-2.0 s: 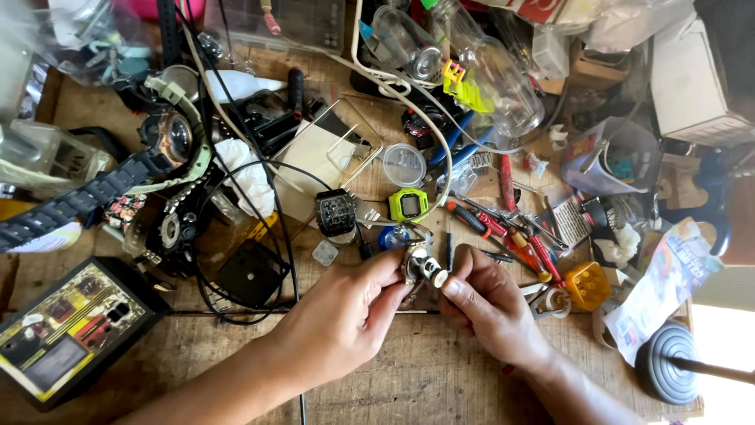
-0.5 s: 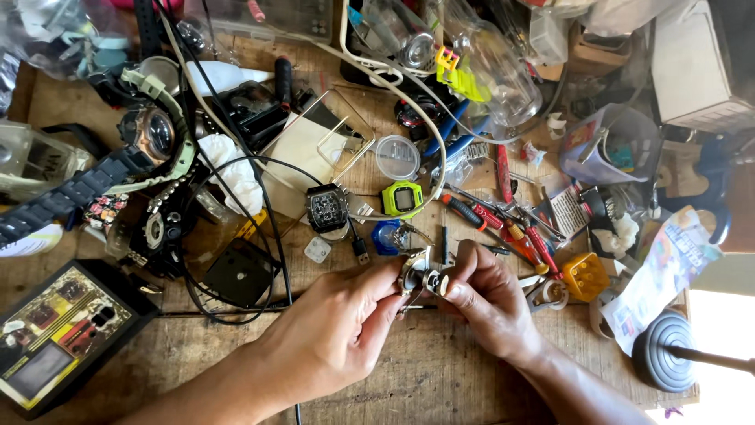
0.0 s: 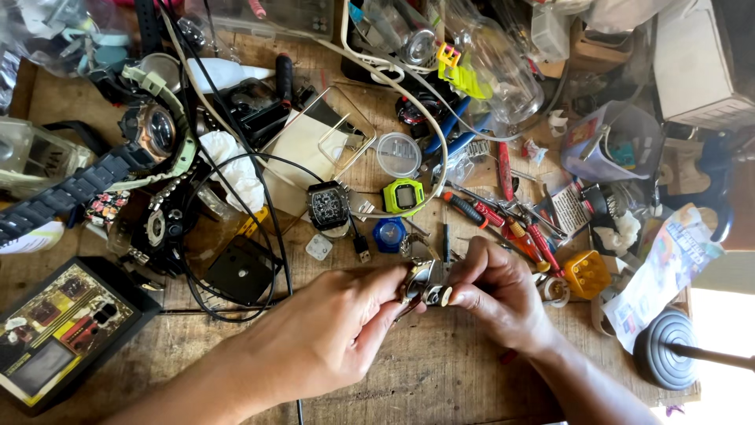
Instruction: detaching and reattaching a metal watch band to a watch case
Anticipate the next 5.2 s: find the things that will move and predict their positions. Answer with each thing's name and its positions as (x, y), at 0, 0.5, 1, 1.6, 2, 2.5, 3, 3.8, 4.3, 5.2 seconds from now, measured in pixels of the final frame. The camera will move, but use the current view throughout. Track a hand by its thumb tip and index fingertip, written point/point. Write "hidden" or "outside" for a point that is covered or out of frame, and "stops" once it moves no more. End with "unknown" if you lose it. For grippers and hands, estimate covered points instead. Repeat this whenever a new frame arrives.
metal-band wristwatch: (415, 281) (411, 259) (417, 264) (433, 298) (423, 298) (407, 289) (405, 289) (375, 236) (384, 246) (385, 248)
metal watch case opener wrench: (440, 296) (467, 283) (517, 215) (514, 213) (514, 213) (514, 213) (514, 213) (502, 196) (425, 261) (418, 260)
left hand: (394, 309)/(407, 307) (400, 299)/(416, 296) (428, 293)/(431, 284) (424, 315)/(423, 297) (415, 307)/(411, 290) (397, 294)/(390, 289) (410, 307)/(405, 296) (392, 270)/(396, 249) (398, 279)/(399, 251) (399, 281)/(401, 256)
right hand: (455, 295)/(470, 288) (471, 294)/(476, 289) (530, 215)/(544, 212) (468, 308)/(456, 276) (442, 311)/(445, 292) (413, 303)/(419, 279) (432, 285)/(433, 281) (512, 215)/(518, 210) (435, 275)/(432, 280) (427, 275)/(432, 279)

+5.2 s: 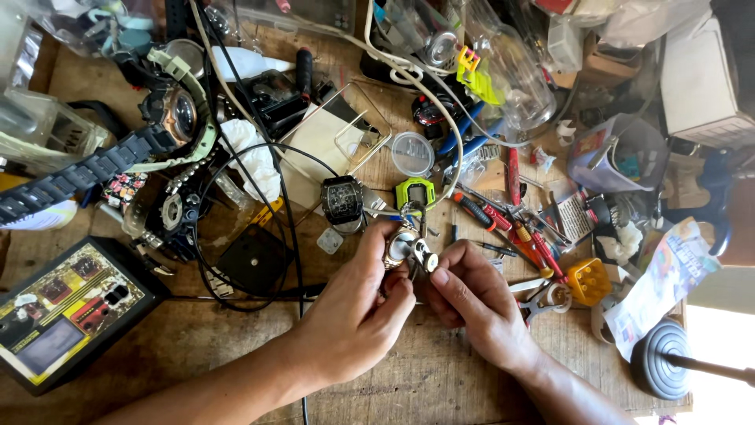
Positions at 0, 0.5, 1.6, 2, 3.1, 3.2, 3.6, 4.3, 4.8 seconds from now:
metal-band wristwatch: (401, 246) (404, 249) (405, 252) (404, 250) (409, 260) (413, 261) (417, 274) (417, 302) (412, 333)
metal watch case opener wrench: (428, 261) (430, 261) (429, 262) (428, 264) (420, 282) (422, 285) (410, 299) (440, 310) (448, 329)
left hand: (414, 279)/(416, 255) (420, 285)/(423, 264) (419, 289)/(423, 265) (418, 286)/(421, 268) (442, 286)/(419, 271) (444, 289)/(416, 274) (444, 301)/(418, 286) (435, 322)/(407, 302) (427, 347)/(391, 360)
right hand: (440, 275)/(444, 279) (440, 275)/(443, 281) (439, 276)/(439, 282) (440, 275)/(440, 281) (435, 298)/(453, 301) (435, 299)/(455, 303) (437, 307)/(456, 302) (430, 325)/(447, 316) (426, 352)/(445, 337)

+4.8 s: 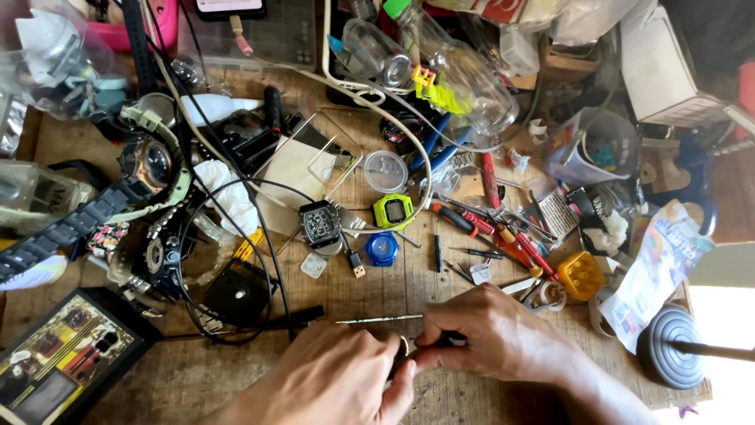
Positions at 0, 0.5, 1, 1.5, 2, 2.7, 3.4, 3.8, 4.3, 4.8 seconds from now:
metal-band wristwatch: (399, 348) (406, 293) (370, 258) (382, 267) (389, 268) (390, 267) (391, 268) (393, 270) (400, 277) (406, 282)
metal watch case opener wrench: (436, 340) (447, 309) (436, 272) (425, 281) (418, 279) (419, 279) (419, 280) (419, 285) (426, 293) (431, 309)
left hand: (415, 361)/(381, 378) (413, 322)/(399, 353) (389, 283)/(397, 254) (406, 306)/(404, 255) (404, 299)/(408, 242) (402, 299)/(404, 234) (405, 300)/(408, 238) (398, 299)/(408, 239) (397, 310)/(400, 277) (391, 315)/(403, 295)
right hand: (412, 366)/(431, 349) (444, 340)/(450, 324) (445, 283)/(445, 293) (434, 295)/(434, 299) (428, 291)/(431, 305) (429, 289)/(432, 303) (429, 290)/(435, 304) (430, 296)/(436, 308) (434, 303)/(442, 312) (441, 312)/(452, 310)

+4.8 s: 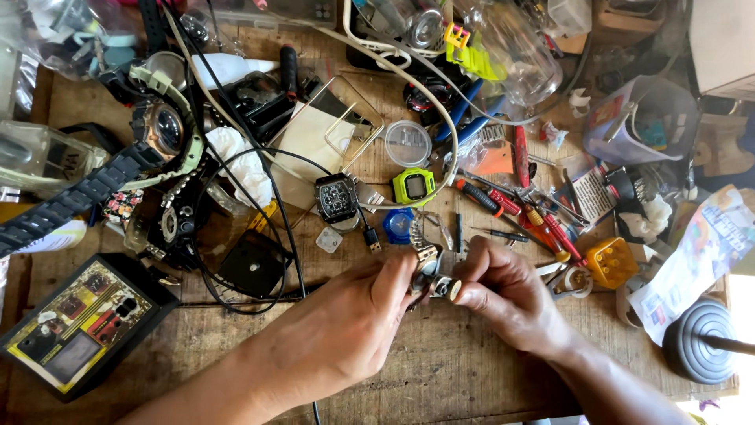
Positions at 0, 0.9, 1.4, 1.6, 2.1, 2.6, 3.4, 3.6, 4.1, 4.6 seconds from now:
metal-band wristwatch: (425, 262) (413, 242) (418, 250) (417, 245) (398, 250) (391, 259) (402, 298) (393, 290) (389, 241) (393, 241)
metal watch case opener wrench: (449, 289) (459, 255) (439, 259) (438, 259) (433, 257) (419, 272) (441, 299) (459, 294) (522, 196) (521, 192)
left hand: (408, 295)/(421, 275) (424, 273)/(431, 237) (428, 274)/(435, 256) (425, 269)/(428, 266) (410, 275)/(422, 245) (432, 297)/(407, 252) (433, 319)/(392, 315) (424, 316)/(392, 321) (400, 267)/(397, 254) (412, 262)/(385, 265)
right hand: (460, 293)/(472, 291) (468, 271)/(475, 286) (447, 273)/(458, 292) (447, 271)/(456, 289) (441, 271)/(440, 286) (428, 287)/(426, 296) (438, 313)/(456, 301) (446, 314)/(458, 300) (518, 197)/(526, 197) (492, 208)/(509, 181)

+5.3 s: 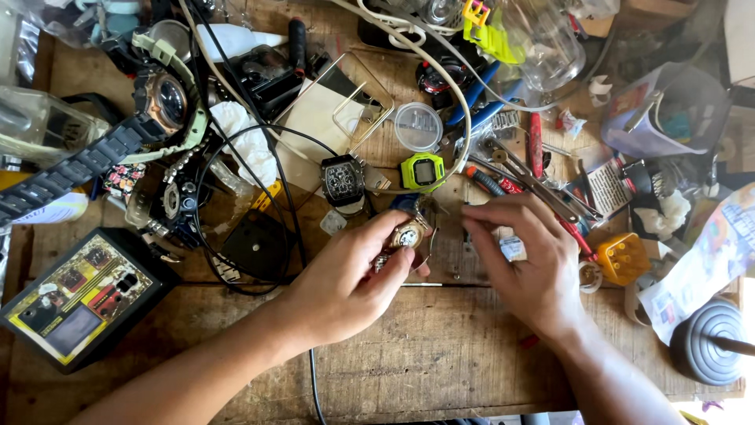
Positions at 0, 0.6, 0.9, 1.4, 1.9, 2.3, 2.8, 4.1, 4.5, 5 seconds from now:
metal-band wristwatch: (408, 236) (414, 249) (419, 264) (416, 261) (413, 263) (411, 262) (431, 263) (415, 265) (415, 278) (414, 278)
round metal watch case back: (431, 230) (447, 233) stops
thin metal precision screwdriver: (486, 243) (486, 243) (486, 243) (486, 243) (486, 243) (486, 243) (511, 216) (446, 211) (465, 240) (444, 260)
left hand: (419, 258)/(429, 249) (416, 266)/(428, 265) (417, 283)/(420, 289) (413, 267)/(415, 256) (415, 271)/(421, 262) (409, 255)/(410, 231) (433, 268)/(428, 231) (383, 284)/(423, 257) (417, 272)/(437, 236) (418, 277)/(427, 254)
right hand: (473, 223)/(473, 209) (467, 239)/(460, 220) (432, 275)/(428, 244) (433, 278)/(444, 266) (429, 286)/(437, 264) (428, 272)/(440, 268) (504, 232)/(512, 216) (450, 219)/(455, 210) (467, 240)/(469, 234) (442, 271)/(449, 259)

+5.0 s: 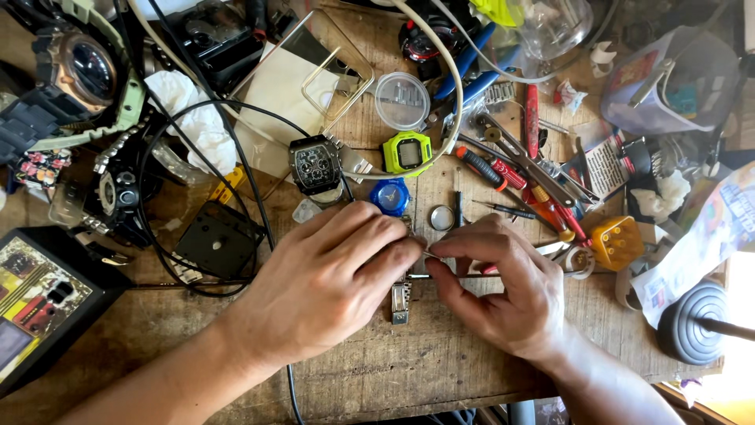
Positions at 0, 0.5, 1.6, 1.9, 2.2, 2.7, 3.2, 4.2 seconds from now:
metal-band wristwatch: (401, 272) (393, 274) (401, 233) (403, 231) (404, 230) (407, 227) (405, 229) (401, 233)
thin metal precision screwdriver: (434, 254) (477, 232) (477, 232) hidden hidden hidden hidden hidden
left hand: (405, 270)/(415, 246) (405, 254)/(404, 241) (399, 256)/(407, 239) (394, 252)/(393, 246) (396, 287)/(400, 278) (391, 263)/(396, 250) stops
right hand: (432, 264)/(440, 251) (387, 306)/(406, 288) (407, 263)/(415, 250) (411, 259)/(403, 241) (409, 251)/(395, 219) (426, 234)/(411, 205) (421, 239)/(406, 211) (418, 244)/(410, 221)

